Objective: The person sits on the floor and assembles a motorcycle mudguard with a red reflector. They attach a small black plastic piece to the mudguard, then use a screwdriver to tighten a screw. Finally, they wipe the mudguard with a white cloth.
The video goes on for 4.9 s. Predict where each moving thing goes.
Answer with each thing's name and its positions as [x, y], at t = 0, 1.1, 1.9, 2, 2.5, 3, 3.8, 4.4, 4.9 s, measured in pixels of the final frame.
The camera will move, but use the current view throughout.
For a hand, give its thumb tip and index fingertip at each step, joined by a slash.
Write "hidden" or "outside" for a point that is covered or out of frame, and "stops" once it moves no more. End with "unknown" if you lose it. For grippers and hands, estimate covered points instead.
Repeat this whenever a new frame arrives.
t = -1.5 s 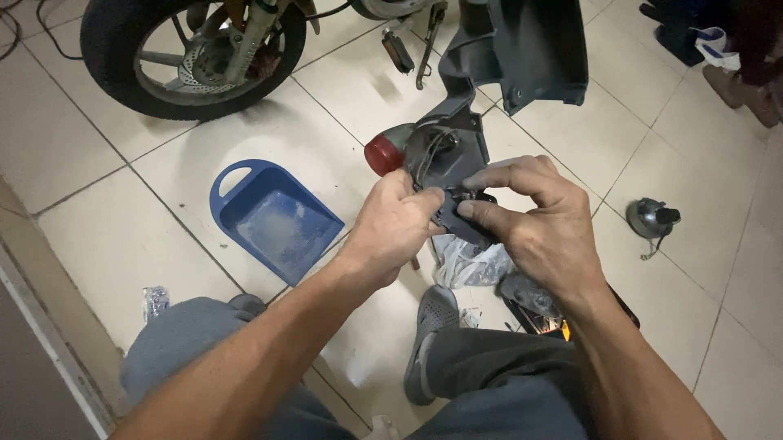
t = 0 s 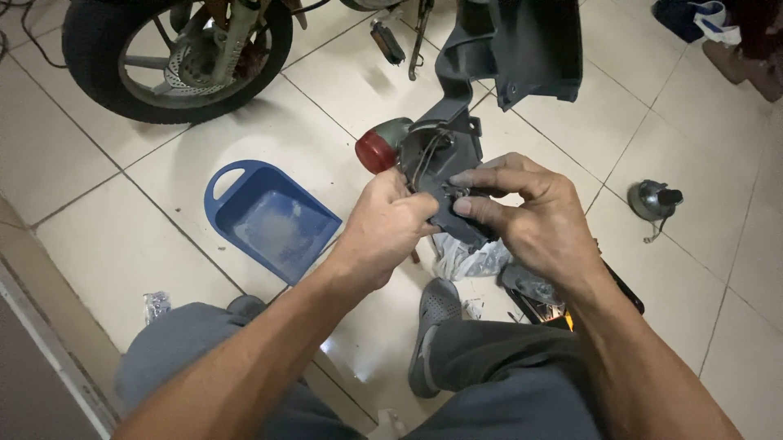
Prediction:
black mudguard with red reflector: [456, 95] [461, 99] [458, 100] [458, 100] [463, 105] [463, 105] [476, 103] [466, 101] [455, 70]
small black plastic piece: [454, 193] [449, 200] [449, 203] [449, 203] [450, 205] [450, 208] [452, 208] [454, 209] [449, 195]
left hand: [438, 202]/[451, 196] [430, 211]/[426, 208] [435, 209]/[433, 204] [434, 210]/[433, 208] [439, 209]/[435, 201] [451, 217]/[443, 199] [450, 219]/[443, 216] [448, 207]/[446, 206] [448, 194]/[444, 188]
right hand: [453, 206]/[452, 179] [451, 211]/[453, 186] [452, 213]/[453, 187] [453, 215]/[454, 189] [448, 217]/[450, 192] [453, 214]/[451, 197] [448, 213]/[445, 197] [456, 218]/[450, 199] [460, 197]/[453, 185]

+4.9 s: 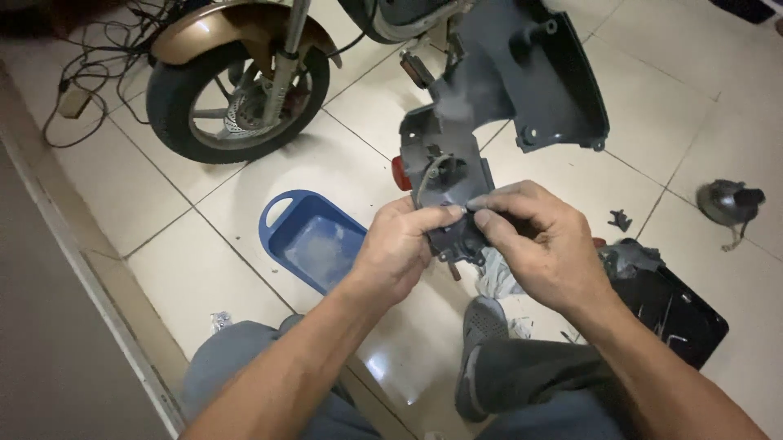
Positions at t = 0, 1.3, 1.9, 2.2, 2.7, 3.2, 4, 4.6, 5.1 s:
black mudguard with red reflector: [465, 95] [432, 64] [409, 62] [408, 63] [409, 71] [423, 88] [460, 99] [470, 124] [473, 115]
small black plastic piece: [469, 211] [494, 185] [491, 193] [488, 194] [456, 189] [456, 193] [456, 198] [477, 200] [484, 203]
left hand: [468, 211]/[465, 205] [457, 184]/[455, 175] [454, 169]/[451, 166] [445, 176]/[442, 169] [441, 180]/[439, 172] [458, 188]/[449, 184] [464, 204]/[466, 199] [488, 206]/[478, 198] [497, 224]/[469, 189]
right hand: [479, 214]/[472, 202] [506, 196]/[495, 180] [505, 196]/[493, 180] [503, 196]/[488, 178] [463, 200]/[470, 170] [454, 200]/[452, 180] [461, 204]/[458, 188] [474, 210]/[477, 186] [484, 210]/[480, 188]

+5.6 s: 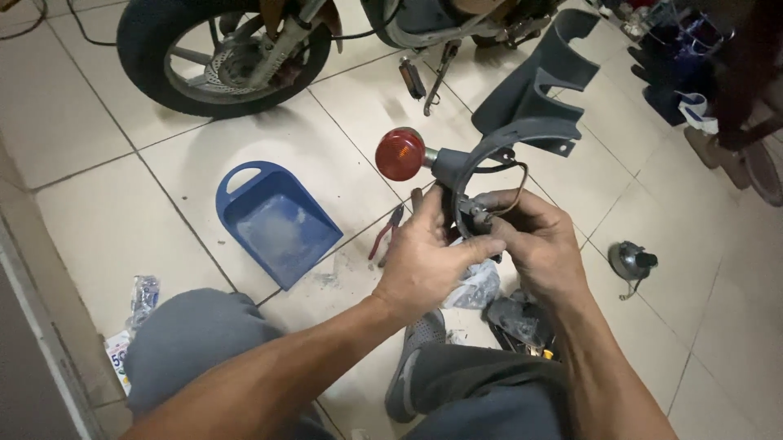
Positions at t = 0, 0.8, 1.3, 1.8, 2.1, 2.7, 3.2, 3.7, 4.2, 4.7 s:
black mudguard with red reflector: [508, 132] [507, 137] [509, 144] [513, 148] [514, 151] [527, 161] [531, 166] [528, 176] [527, 187] [523, 187]
left hand: [506, 240]/[475, 189] [505, 243]/[480, 191] [499, 247]/[480, 198] [493, 237]/[480, 209] [488, 230]/[480, 216] [483, 230]/[469, 237] [481, 228]/[462, 205] [482, 237]/[457, 211] [473, 234]/[454, 217] [471, 234]/[448, 219]
right hand: [483, 221]/[481, 201] [488, 219]/[486, 203] [489, 228]/[485, 207] [481, 234]/[485, 212] [481, 231]/[485, 215] [477, 234]/[481, 223] [479, 238]/[484, 224] [484, 239]/[482, 229] [479, 244]/[479, 233] [474, 252]/[474, 235]

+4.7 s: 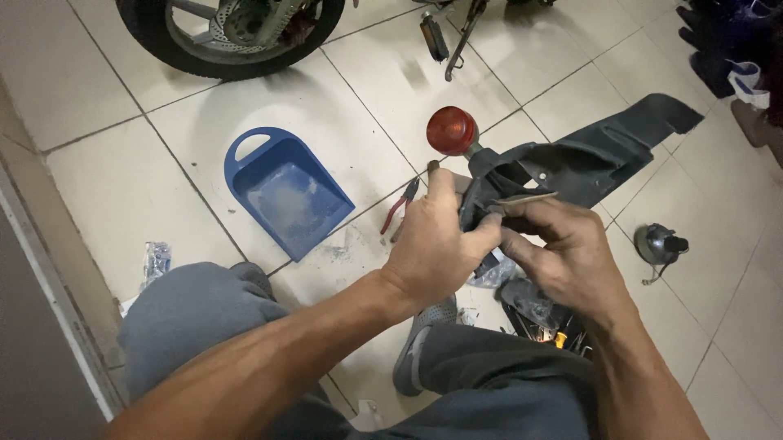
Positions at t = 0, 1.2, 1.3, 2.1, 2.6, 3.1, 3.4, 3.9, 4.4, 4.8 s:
black mudguard with red reflector: [557, 161] [551, 161] [529, 158] [377, 101] [353, 122] [347, 127] [354, 135] [346, 112] [396, 66] [422, 92]
small black plastic piece: hidden hidden hidden [370, 159] [350, 148] [374, 167] [370, 159] [383, 161] [411, 144] [394, 178]
left hand: [492, 213]/[467, 195] [489, 217]/[458, 205] [485, 219]/[452, 205] [347, 172]/[340, 156] [326, 169]/[323, 158] [322, 176]/[320, 163] [326, 183]/[320, 167] [337, 166]/[322, 137] [386, 159]/[356, 89] [383, 200]/[370, 104]
right hand: [495, 232]/[496, 214] [483, 233]/[481, 214] [472, 229]/[473, 208] [374, 171]/[368, 153] [353, 156]/[345, 142] [376, 169]/[377, 172] [373, 165]/[372, 156] [385, 170]/[385, 161] [414, 152]/[414, 148] [407, 187]/[403, 181]

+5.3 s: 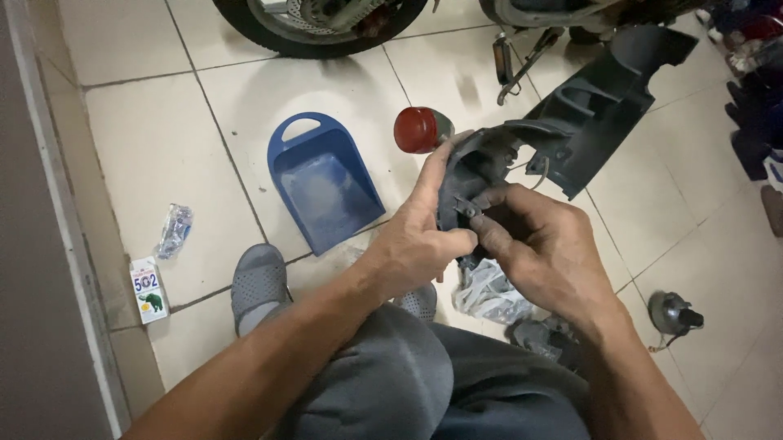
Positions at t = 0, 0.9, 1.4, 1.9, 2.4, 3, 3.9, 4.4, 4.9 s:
black mudguard with red reflector: [529, 132] [517, 133] [507, 133] [516, 144] [521, 143] [513, 142] [501, 129] [499, 137] [483, 138]
small black plastic piece: [466, 208] [460, 207] [452, 204] [452, 205] [451, 205] [445, 202] [441, 204] [438, 207] [430, 207]
left hand: [470, 234]/[461, 131] [465, 231]/[463, 135] [457, 227]/[455, 132] [460, 213]/[463, 137] [456, 209]/[461, 142] [455, 210]/[453, 144] [450, 210]/[438, 142] [448, 213]/[439, 139] [437, 211]/[427, 145]
right hand: [478, 226]/[475, 214] [472, 225]/[466, 210] [463, 223]/[459, 208] [459, 222]/[461, 207] [460, 225]/[456, 204] [458, 227]/[453, 201] [453, 225]/[448, 202] [451, 227]/[445, 207] [443, 223]/[438, 203]

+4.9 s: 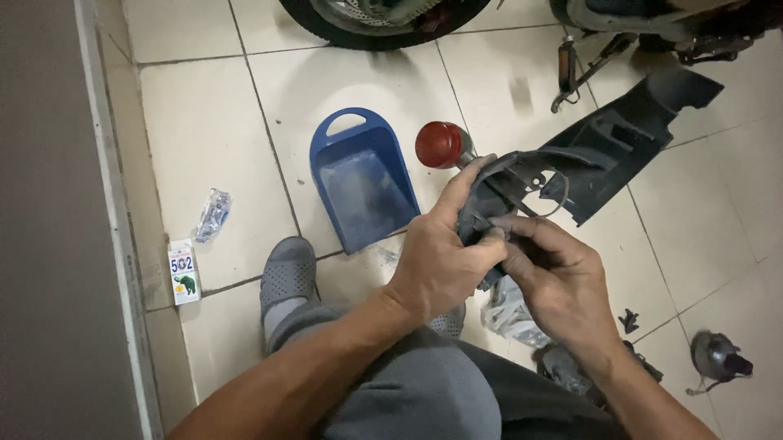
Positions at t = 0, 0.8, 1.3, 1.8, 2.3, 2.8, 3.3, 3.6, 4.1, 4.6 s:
black mudguard with red reflector: [557, 159] [553, 173] [545, 168] [540, 167] [442, 121] [285, 71] [248, 77] [234, 77] [235, 89] [247, 88]
small black plastic piece: [483, 227] [481, 227] [476, 224] [475, 225] [364, 168] [262, 115] [233, 129] [221, 128] [220, 141] [231, 136]
blue plastic dustpan: [362, 178] [362, 178] [362, 178] [362, 178] [362, 178] [362, 178] [354, 171] [345, 162] [362, 171] [354, 179]
left hand: [495, 236]/[490, 160] [489, 245]/[494, 164] [486, 239]/[489, 161] [483, 237]/[487, 162] [405, 189]/[385, 128] [276, 117]/[251, 64] [244, 130]/[215, 84] [232, 131]/[202, 86] [231, 144]/[206, 102] [244, 140]/[218, 97]
right hand: [496, 247]/[492, 223] [490, 252]/[489, 230] [486, 250]/[485, 225] [485, 249]/[484, 224] [481, 252]/[483, 217] [382, 235]/[384, 229] [398, 181]/[426, 165] [396, 182]/[397, 178] [414, 163]/[420, 168] [403, 186]/[403, 184]

